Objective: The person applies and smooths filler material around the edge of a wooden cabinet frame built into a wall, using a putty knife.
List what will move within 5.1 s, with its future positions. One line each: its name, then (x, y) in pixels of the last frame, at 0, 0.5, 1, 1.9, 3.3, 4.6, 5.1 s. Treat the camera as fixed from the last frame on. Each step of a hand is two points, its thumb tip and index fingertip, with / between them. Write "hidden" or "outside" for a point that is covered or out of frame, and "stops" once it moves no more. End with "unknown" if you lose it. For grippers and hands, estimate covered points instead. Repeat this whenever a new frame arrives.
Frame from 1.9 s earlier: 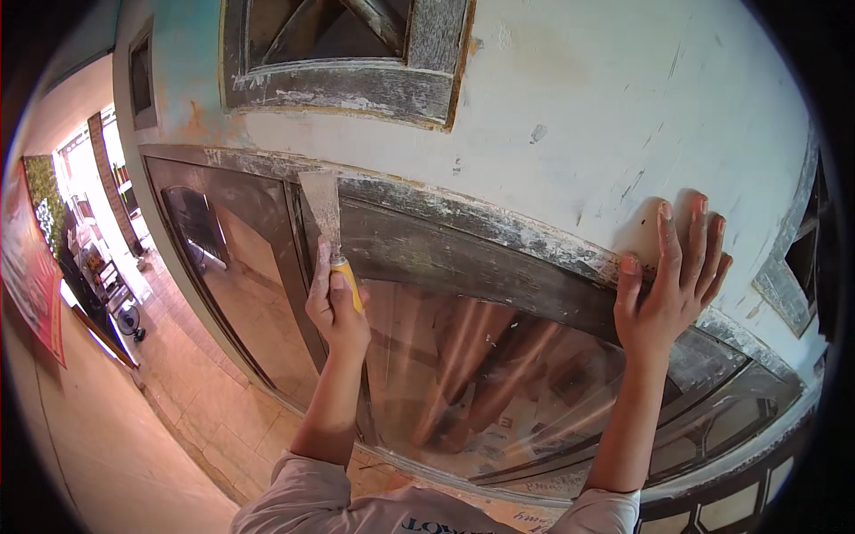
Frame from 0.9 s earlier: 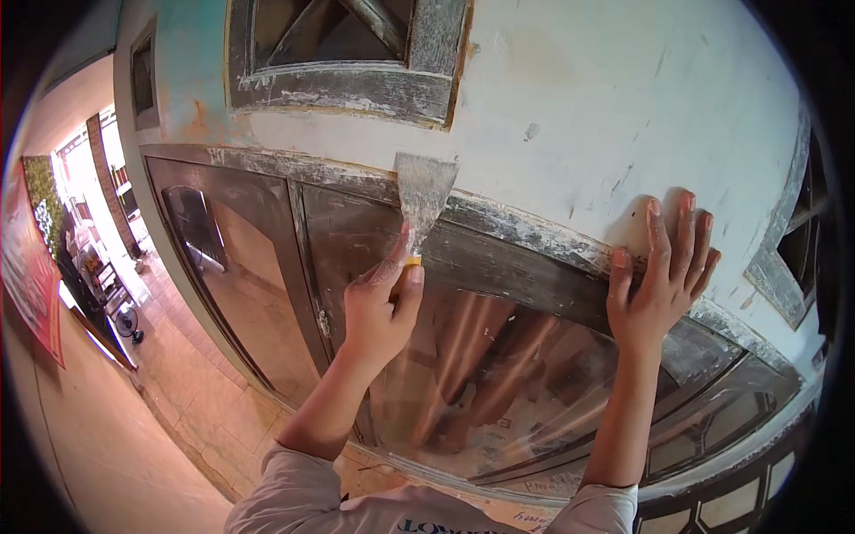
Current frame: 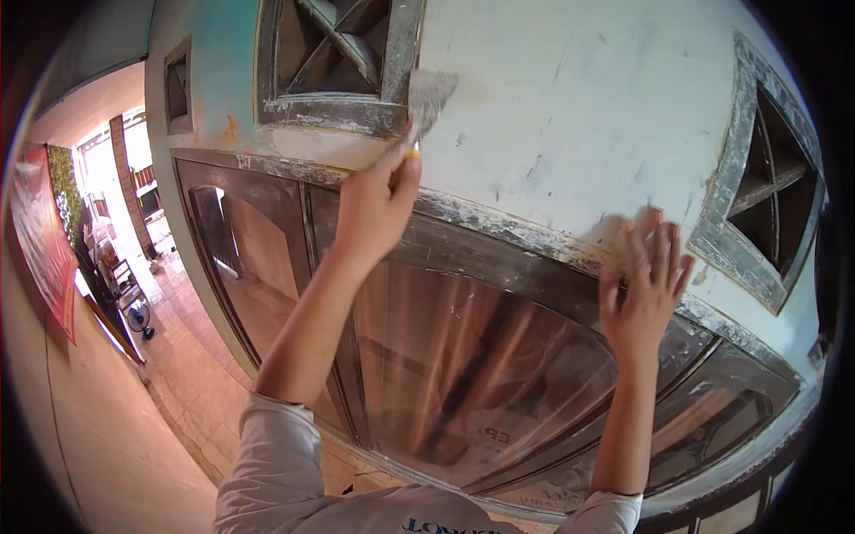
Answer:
putty knife with yellow handle: (419, 129) (440, 111) (588, 280) (650, 287) (535, 252) (671, 315) (728, 340)
left hand: (415, 168)/(409, 135) (450, 155)/(438, 122) (579, 323)/(577, 272) (433, 142)/(447, 97) (441, 145)/(452, 97) (636, 224)/(669, 184) (623, 213)/(660, 175)
right hand: (613, 267)/(628, 225) (633, 277)/(657, 237) (567, 352)/(587, 300) (665, 315)/(662, 311) (559, 284)/(577, 277) (657, 331)/(636, 315) (716, 352)/(708, 339)

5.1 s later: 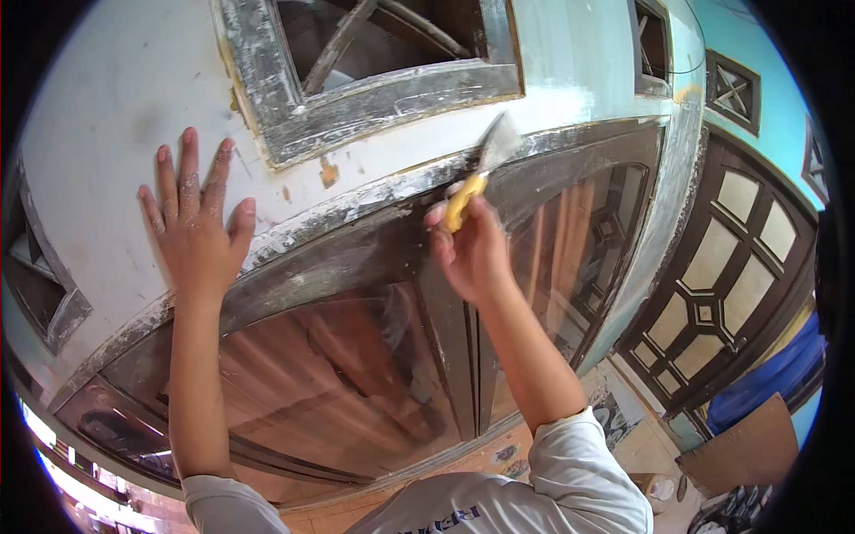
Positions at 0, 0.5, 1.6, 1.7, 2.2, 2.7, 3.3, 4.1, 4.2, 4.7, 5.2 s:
putty knife with yellow handle: (481, 171) (525, 174) (580, 162) (581, 163) (588, 149) (582, 162) (543, 170) (514, 189) (506, 172) (461, 166) (382, 233)
right hand: (477, 194)/(454, 192) (526, 200)/(501, 192) (583, 189)/(585, 165) (587, 190)/(588, 165) (594, 179)/(593, 156) (588, 186)/(588, 159) (558, 191)/(561, 162) (527, 212)/(528, 183) (515, 207)/(514, 176) (471, 215)/(468, 177) (400, 265)/(393, 227)

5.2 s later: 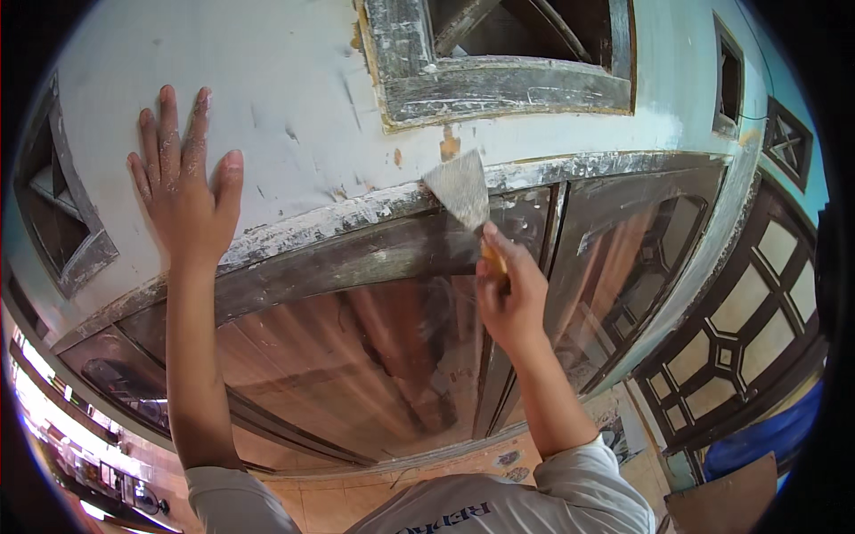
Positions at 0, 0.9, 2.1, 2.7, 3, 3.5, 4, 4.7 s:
putty knife with yellow handle: (476, 222) (462, 186) (402, 145) (399, 243) (365, 241) (356, 251) (326, 226) (324, 245)
left hand: (233, 150)/(213, 91) (231, 168)/(219, 107) (235, 165)/(225, 105) (239, 164)/(228, 102) (233, 159)/(231, 101) (198, 187)/(200, 139) (168, 202)/(161, 155) (164, 203)/(158, 158)
right hand: (486, 258)/(492, 218) (472, 231)/(475, 193) (425, 202)/(420, 153) (404, 287)/(410, 244) (378, 287)/(383, 242) (360, 295)/(361, 253) (341, 288)/(340, 243) (349, 302)/(336, 256)

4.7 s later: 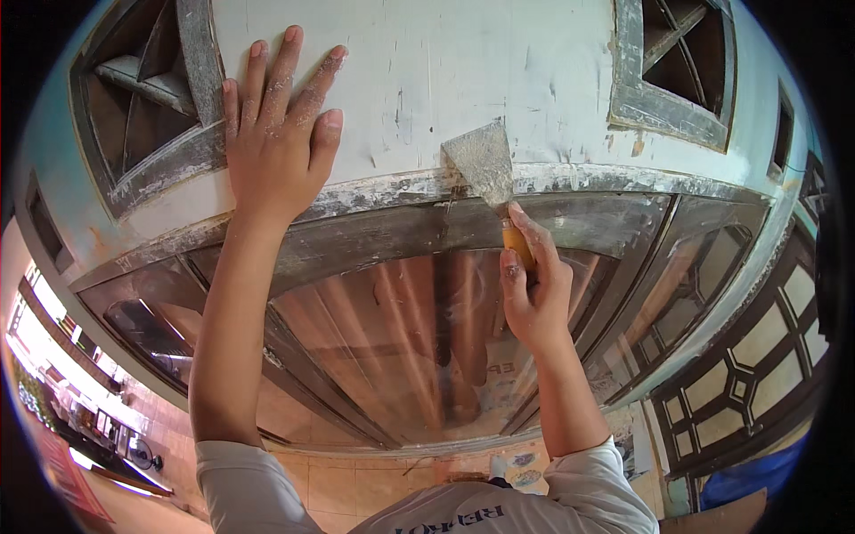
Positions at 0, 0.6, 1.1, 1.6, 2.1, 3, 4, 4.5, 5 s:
putty knife with yellow handle: (501, 200) (549, 205) (594, 112) (607, 103) (612, 49) (639, 94) (631, 41) (634, 38) (634, 22)
left hand: (330, 108)/(340, 54) (331, 108)/(343, 53) (420, 40)/outside (444, 22)/outside (445, 23)/outside unknown
right hand: (513, 261)/(516, 213) (549, 246)/(558, 208) (596, 164)/(601, 133) (622, 142)/(617, 111) (629, 84)/(619, 60) (642, 137)/(639, 106) (642, 83)/(636, 62) (644, 71)/(639, 50) (647, 56)/(643, 39)

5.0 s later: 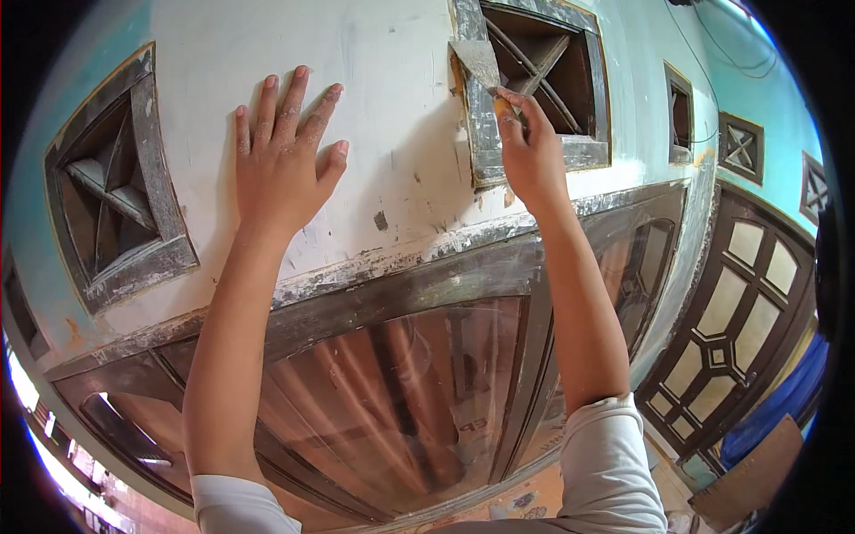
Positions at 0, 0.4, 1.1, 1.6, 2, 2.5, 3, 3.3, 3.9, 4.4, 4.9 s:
putty knife with yellow handle: (490, 87) (490, 74) (487, 41) (462, 37) outside outside outside outside outside outside (311, 103)
right hand: (503, 115)/(502, 99) (503, 100)/(500, 84) (501, 65)/(497, 51) (475, 69)/(473, 50) (467, 10)/(467, 0) (478, 26)/(479, 1) outside outside outside outside (347, 145)/(327, 109)

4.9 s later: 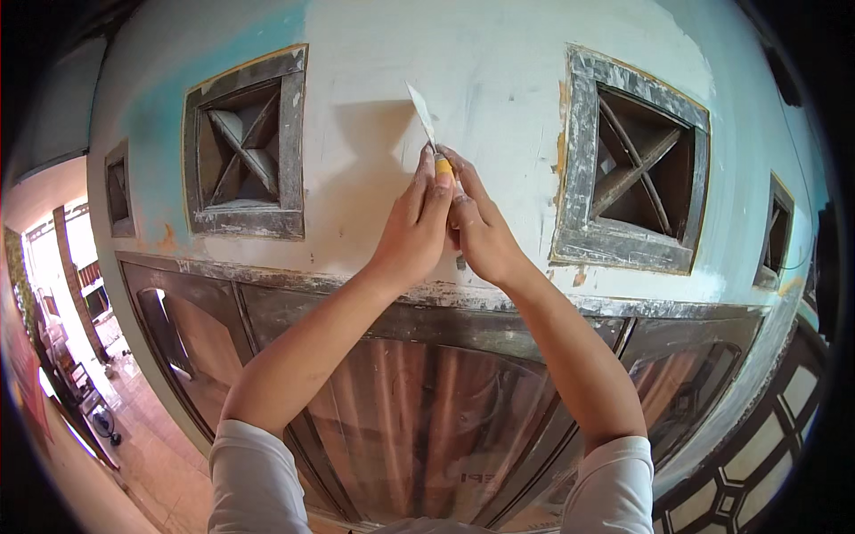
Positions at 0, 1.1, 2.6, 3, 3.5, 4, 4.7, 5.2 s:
putty knife with yellow handle: (433, 144) (400, 57) (522, 52) (451, 37) (361, 30) (347, 23) (330, 15) (303, 28)
left hand: (450, 181)/(435, 157) (392, 92)/(395, 60) (503, 90)/(507, 66) (438, 73)/(437, 52) (361, 65)/(353, 54) (345, 8)/(334, 3) (330, 29)/(322, 24) (302, 56)/(296, 49)
right hand: (452, 190)/(446, 152) (533, 203)/(531, 162) (563, 188)/(579, 153) (560, 191)/(577, 155) (556, 194)/(571, 158) (556, 204)/(567, 165) stops

